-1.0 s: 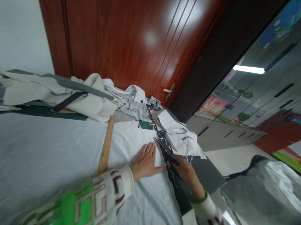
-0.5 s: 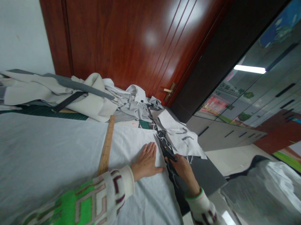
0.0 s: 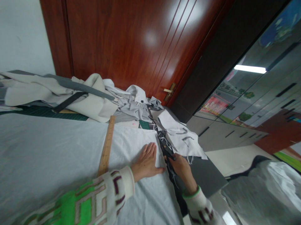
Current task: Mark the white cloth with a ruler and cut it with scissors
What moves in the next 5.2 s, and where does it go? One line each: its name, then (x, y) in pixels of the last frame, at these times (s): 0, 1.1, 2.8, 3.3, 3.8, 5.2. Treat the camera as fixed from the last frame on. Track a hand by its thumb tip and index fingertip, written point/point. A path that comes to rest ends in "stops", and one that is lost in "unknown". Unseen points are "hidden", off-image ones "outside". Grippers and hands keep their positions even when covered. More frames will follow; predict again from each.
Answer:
black scissors: (166, 149) (166, 150) hidden (169, 153) (169, 156) (165, 147)
left hand: (164, 169)/(156, 146) (164, 170)/(156, 146) (160, 160)/(153, 143) stops

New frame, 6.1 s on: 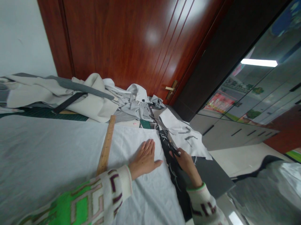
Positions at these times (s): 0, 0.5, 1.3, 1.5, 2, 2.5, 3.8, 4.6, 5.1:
black scissors: (171, 148) (169, 149) (165, 141) (165, 141) (172, 141) (187, 144) (187, 148) stops
thin white cloth scraps: (175, 179) (175, 179) (175, 179) (175, 179) (175, 179) (175, 179) (175, 179) (182, 181) hidden
left hand: (162, 161)/(154, 143) (161, 161)/(154, 143) (161, 161)/(154, 143) (162, 161)/(155, 143) (161, 161)/(154, 143) (161, 162)/(159, 147) (154, 179)/(152, 147) (153, 179)/(151, 147) unknown
right hand: (171, 152)/(174, 153) (170, 153)/(175, 154) (166, 146)/(169, 150) (166, 146)/(169, 150) (172, 144)/(174, 148) (190, 149)/(191, 150) (180, 169)/(173, 164) (187, 179)/(182, 180) (215, 200)/(205, 191)

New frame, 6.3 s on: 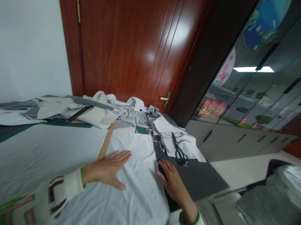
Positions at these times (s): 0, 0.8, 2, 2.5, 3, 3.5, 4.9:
wooden ruler: (106, 143) (106, 143) (106, 143) (106, 143) (106, 143) (101, 154) hidden
pink tailor's chalk: (131, 130) (131, 130) (131, 128) (140, 126) (155, 160) (158, 165) (164, 192)
left hand: (125, 191)/(132, 157) (130, 193)/(136, 160) unknown
right hand: (158, 173)/(158, 163) (163, 170)/(159, 168) (129, 129)/(130, 129) (136, 126)/(139, 127) (153, 159)/(157, 162) (156, 164)/(158, 168) (162, 189)/(164, 194)

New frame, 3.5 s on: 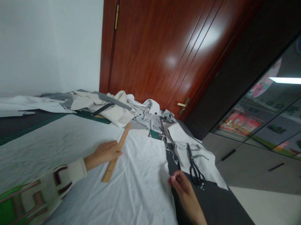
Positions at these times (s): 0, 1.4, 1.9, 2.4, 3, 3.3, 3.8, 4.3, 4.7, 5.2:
wooden ruler: (117, 152) hidden hidden hidden (164, 176) stops
pink tailor's chalk: (172, 179) (176, 212) (177, 208) (177, 209) (177, 210) (176, 209) (175, 208) (174, 206) (173, 204) (179, 165)
right hand: (170, 177)/(171, 181) (175, 209)/(175, 214) (177, 207)/(176, 213) (177, 208)/(176, 213) (177, 209)/(176, 214) (176, 209)/(176, 213) (176, 209)/(176, 213) (176, 209)/(176, 213) (174, 207)/(175, 213) (178, 164)/(180, 169)

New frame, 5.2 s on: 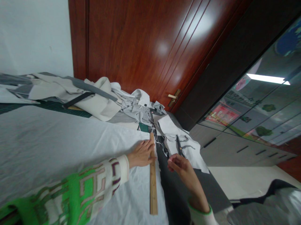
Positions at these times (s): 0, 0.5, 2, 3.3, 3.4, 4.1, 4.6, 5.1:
pink tailor's chalk: (170, 162) (156, 140) (153, 138) (154, 138) (154, 139) (155, 147) (155, 147) (156, 153)
left hand: (156, 159)/(155, 146) (155, 161)/(153, 147) (151, 151)/(152, 141) (153, 148)/(152, 140) (153, 148)/(152, 141) (152, 148)/(152, 141) (154, 162)/(152, 144) (153, 162)/(153, 143)
right hand: (168, 160)/(170, 163) (155, 135)/(155, 138) (152, 134)/(152, 135) (151, 138)/(153, 140) (151, 139)/(153, 141) (152, 147)/(154, 150) (151, 147)/(154, 150) (155, 154)/(155, 157)

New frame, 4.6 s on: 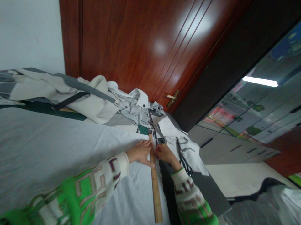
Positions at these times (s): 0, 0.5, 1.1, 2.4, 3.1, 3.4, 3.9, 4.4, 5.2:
pink tailor's chalk: (156, 151) (156, 157) (158, 166) (161, 183) (161, 183) (161, 185) (163, 199) (163, 200) (165, 208)
left hand: (155, 167)/(153, 147) (154, 167)/(153, 146) (152, 165)/(154, 151) (157, 184)/(156, 153) (156, 188)/(156, 172) (158, 203)/(156, 165) stops
right hand: (152, 151)/(154, 154) (156, 158)/(156, 161) (159, 167)/(157, 171) (162, 183)/(160, 189) (163, 184)/(160, 188) (164, 186)/(161, 191) (166, 199)/(164, 207) (166, 201)/(164, 208) (168, 207)/(166, 214)

